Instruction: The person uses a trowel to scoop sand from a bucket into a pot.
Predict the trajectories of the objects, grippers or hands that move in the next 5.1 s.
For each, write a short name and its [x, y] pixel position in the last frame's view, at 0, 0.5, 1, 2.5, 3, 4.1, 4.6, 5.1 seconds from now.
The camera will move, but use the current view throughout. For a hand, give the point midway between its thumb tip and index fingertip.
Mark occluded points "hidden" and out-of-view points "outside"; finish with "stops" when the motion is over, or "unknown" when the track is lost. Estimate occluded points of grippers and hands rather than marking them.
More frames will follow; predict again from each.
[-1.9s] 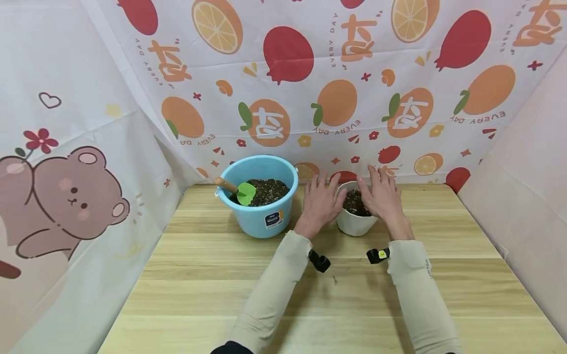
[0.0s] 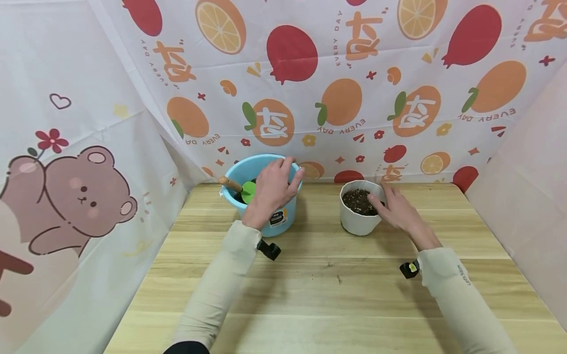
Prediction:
green trowel with wooden handle: [245, 190] [245, 190] [245, 190] [252, 184] [251, 180] [255, 178] stops
left hand: [284, 165] [261, 160] [239, 160] [216, 176] [220, 179] [227, 183] stops

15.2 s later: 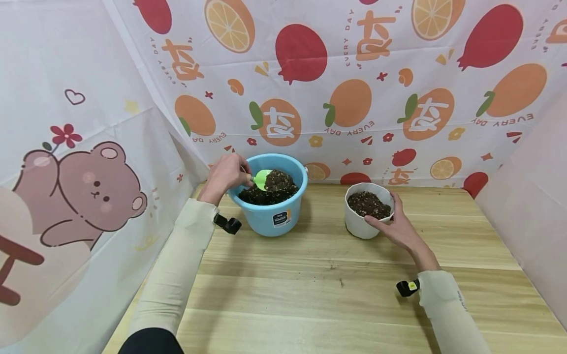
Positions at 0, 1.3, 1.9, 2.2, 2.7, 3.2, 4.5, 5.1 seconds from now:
green trowel with wooden handle: [260, 179] [267, 175] [275, 173] [279, 172] [284, 173] [290, 176] [303, 178] [309, 179]
left hand: [237, 179] [243, 176] [250, 173] [254, 174] [261, 174] [266, 177] [279, 178] [287, 179]

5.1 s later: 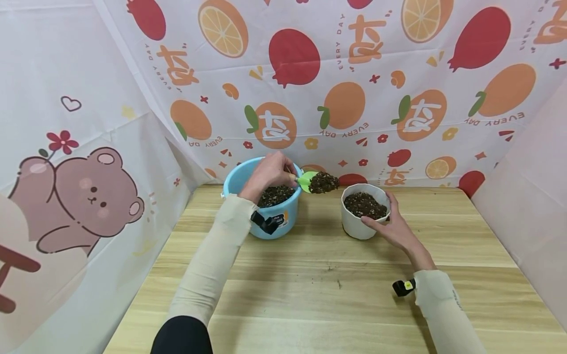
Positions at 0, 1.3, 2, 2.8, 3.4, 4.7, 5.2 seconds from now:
green trowel with wooden handle: [305, 181] [321, 184] [327, 186] [335, 191] [338, 192] [345, 194] [346, 193]
left hand: [282, 181] [297, 185] [305, 186] [310, 192] [316, 193] [323, 194] [323, 194]

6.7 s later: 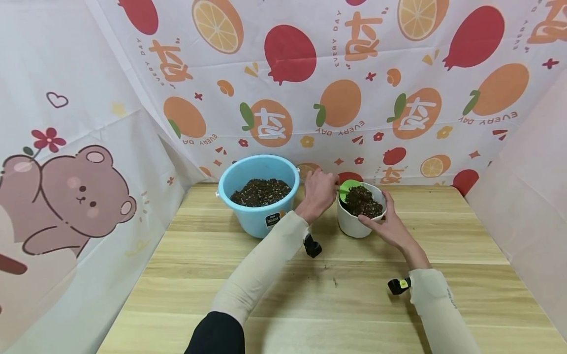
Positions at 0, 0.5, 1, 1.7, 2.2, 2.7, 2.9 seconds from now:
green trowel with wooden handle: [346, 189] [348, 186] [348, 183] [348, 182] [348, 181] [345, 179] [342, 178]
left hand: [324, 185] [323, 182] [321, 179] [319, 176] [322, 176] [315, 175] [312, 175]

